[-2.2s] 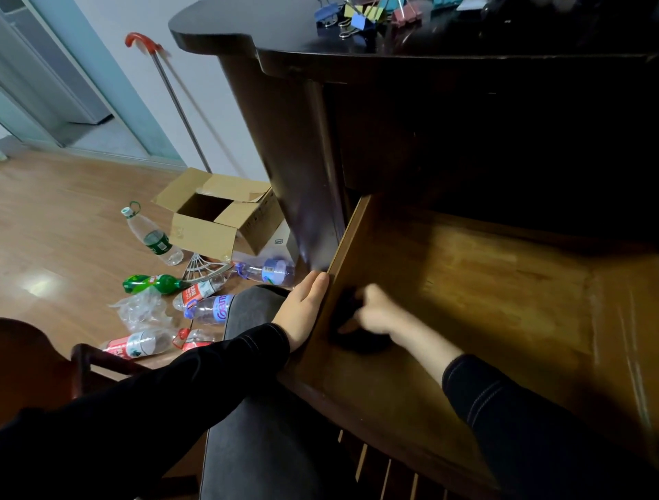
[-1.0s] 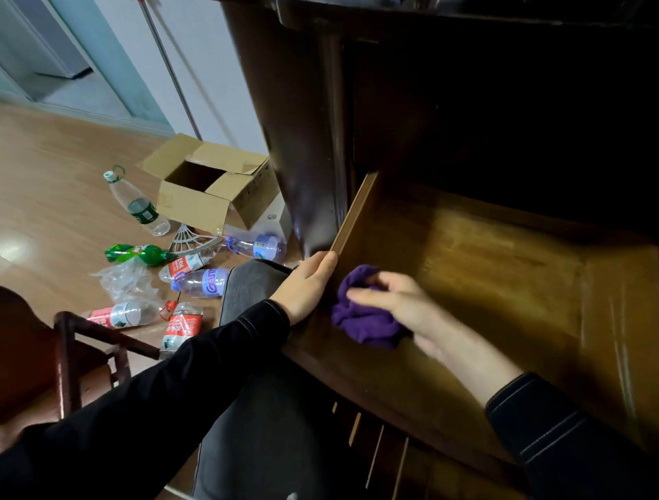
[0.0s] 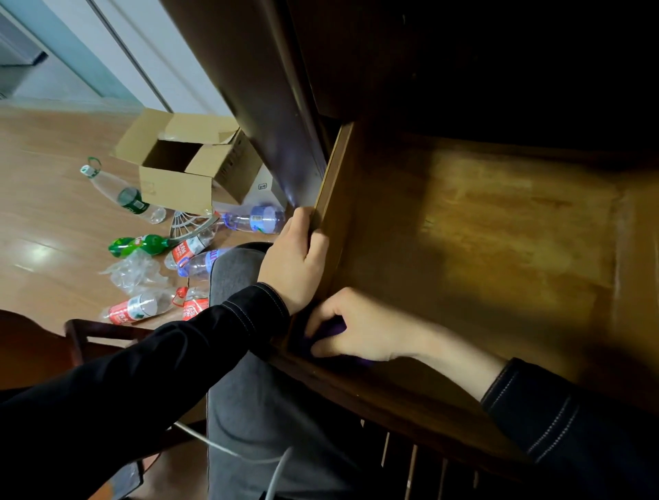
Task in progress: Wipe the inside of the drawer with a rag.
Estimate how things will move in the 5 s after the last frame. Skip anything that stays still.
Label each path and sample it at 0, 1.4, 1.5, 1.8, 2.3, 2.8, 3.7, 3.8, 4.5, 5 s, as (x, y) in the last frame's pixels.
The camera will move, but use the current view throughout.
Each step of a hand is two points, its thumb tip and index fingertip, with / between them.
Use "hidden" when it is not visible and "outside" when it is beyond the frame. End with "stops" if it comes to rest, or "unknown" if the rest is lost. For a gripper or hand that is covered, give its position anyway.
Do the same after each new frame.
purple rag: (333, 332) (354, 349) (366, 357) (362, 353) (351, 347) (353, 346) (393, 363) (396, 365) (397, 369) (422, 380)
right hand: (311, 349)/(302, 342) (339, 368)/(337, 362) (349, 375)/(349, 367) (346, 377)/(345, 365) (332, 366)/(328, 358) (329, 359)/(322, 348) (366, 381)/(362, 368) (370, 385)/(370, 375) (385, 391)/(384, 382) (406, 403)/(405, 391)

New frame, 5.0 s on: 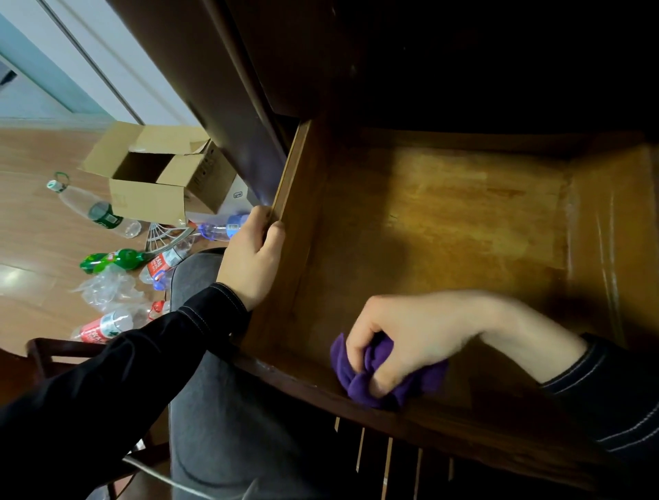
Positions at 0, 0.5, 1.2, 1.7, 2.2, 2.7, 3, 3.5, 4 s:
purple rag: (381, 367) (336, 347) (381, 366) (373, 363) (388, 365) (368, 361) (386, 368) (386, 370) (376, 351)
left hand: (278, 220)/(281, 219) (280, 219)/(284, 220) (279, 219)/(283, 219) (283, 218)/(285, 220) (282, 220)/(286, 223) (281, 218)/(283, 214) (282, 220)/(286, 216) (281, 221)/(285, 217) (266, 210)/(264, 191)
right hand: (366, 391)/(364, 379) (323, 366)/(314, 359) (365, 378)/(354, 368) (355, 378)/(345, 368) (369, 386)/(362, 376) (347, 377)/(339, 368) (373, 389)/(366, 377) (377, 384)/(364, 375) (359, 365)/(348, 355)

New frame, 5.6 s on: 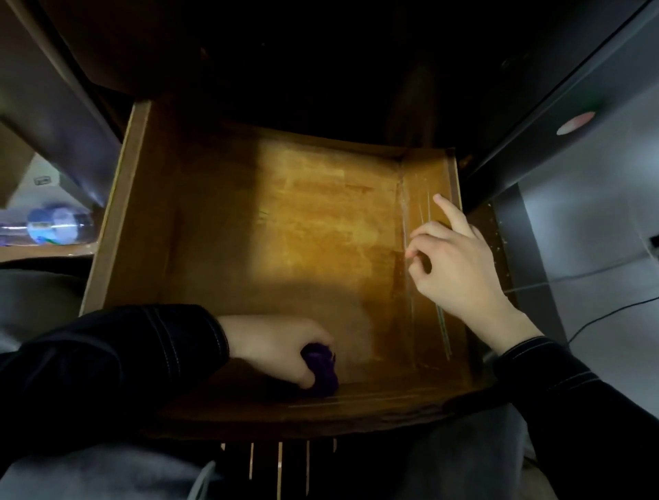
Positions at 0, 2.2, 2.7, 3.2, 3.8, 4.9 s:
purple rag: (317, 369) hidden hidden (322, 374) (323, 374) (348, 374)

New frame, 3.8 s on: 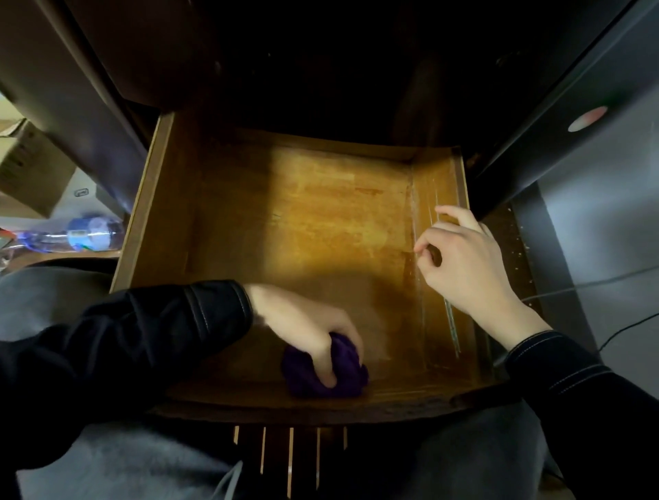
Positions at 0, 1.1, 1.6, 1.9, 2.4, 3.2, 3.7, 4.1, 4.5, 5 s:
purple rag: (329, 368) (354, 369) (362, 371) (362, 371) (377, 371) (376, 369) (380, 370) (364, 373) (388, 370) (398, 370)
left hand: (338, 381)/(356, 375) (362, 381)/(379, 375) (365, 378)/(383, 375) (363, 378)/(381, 379) (372, 374)/(394, 374) (372, 373)/(393, 376) (368, 367)/(395, 377) (360, 368)/(372, 382) (377, 368)/(396, 380) (392, 372)/(420, 376)

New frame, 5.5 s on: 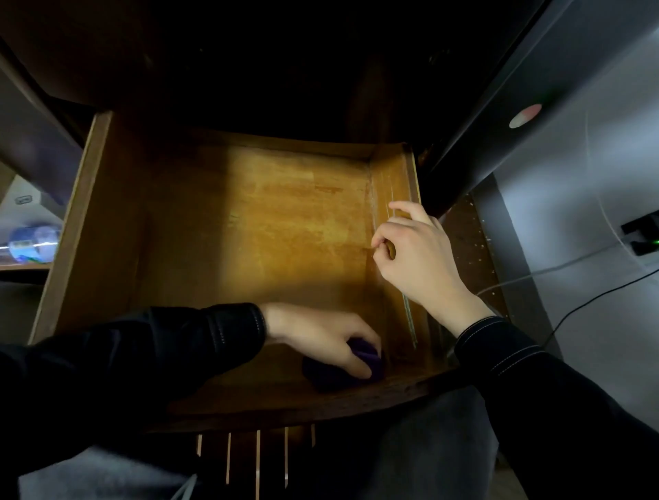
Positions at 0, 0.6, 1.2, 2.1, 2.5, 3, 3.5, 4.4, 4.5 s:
purple rag: (351, 364) (372, 356) (376, 352) (396, 348) (398, 354) (391, 345) (395, 347) (353, 219) (358, 198)
left hand: (375, 368)/(375, 367) (382, 369)/(395, 359) (387, 363)/(384, 361) (393, 356)/(386, 345) (404, 364)/(409, 348) (387, 359)/(388, 343) (409, 359)/(404, 337) (348, 212)/(345, 194) (354, 193)/(349, 175)
right hand: (383, 247)/(379, 253) (383, 247)/(379, 253) (381, 249)/(378, 255) (384, 247)/(379, 254) (382, 247)/(378, 252) (382, 246)/(379, 252) (381, 243)/(378, 248) (415, 190)/(419, 168) (415, 187)/(417, 174)

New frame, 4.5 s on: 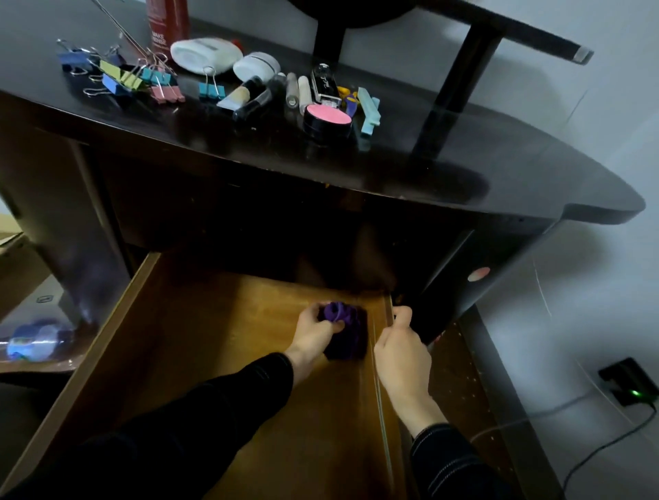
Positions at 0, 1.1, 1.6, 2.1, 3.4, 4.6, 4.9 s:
purple rag: (344, 329) (358, 310) (358, 305) (354, 310) (367, 308) (360, 318) (357, 319)
left hand: (341, 325)/(338, 309) (357, 301)/(355, 298) (360, 304)/(359, 295) (361, 308)/(356, 294) (370, 308)/(367, 294) (357, 324)/(368, 310) (356, 328)/(366, 312)

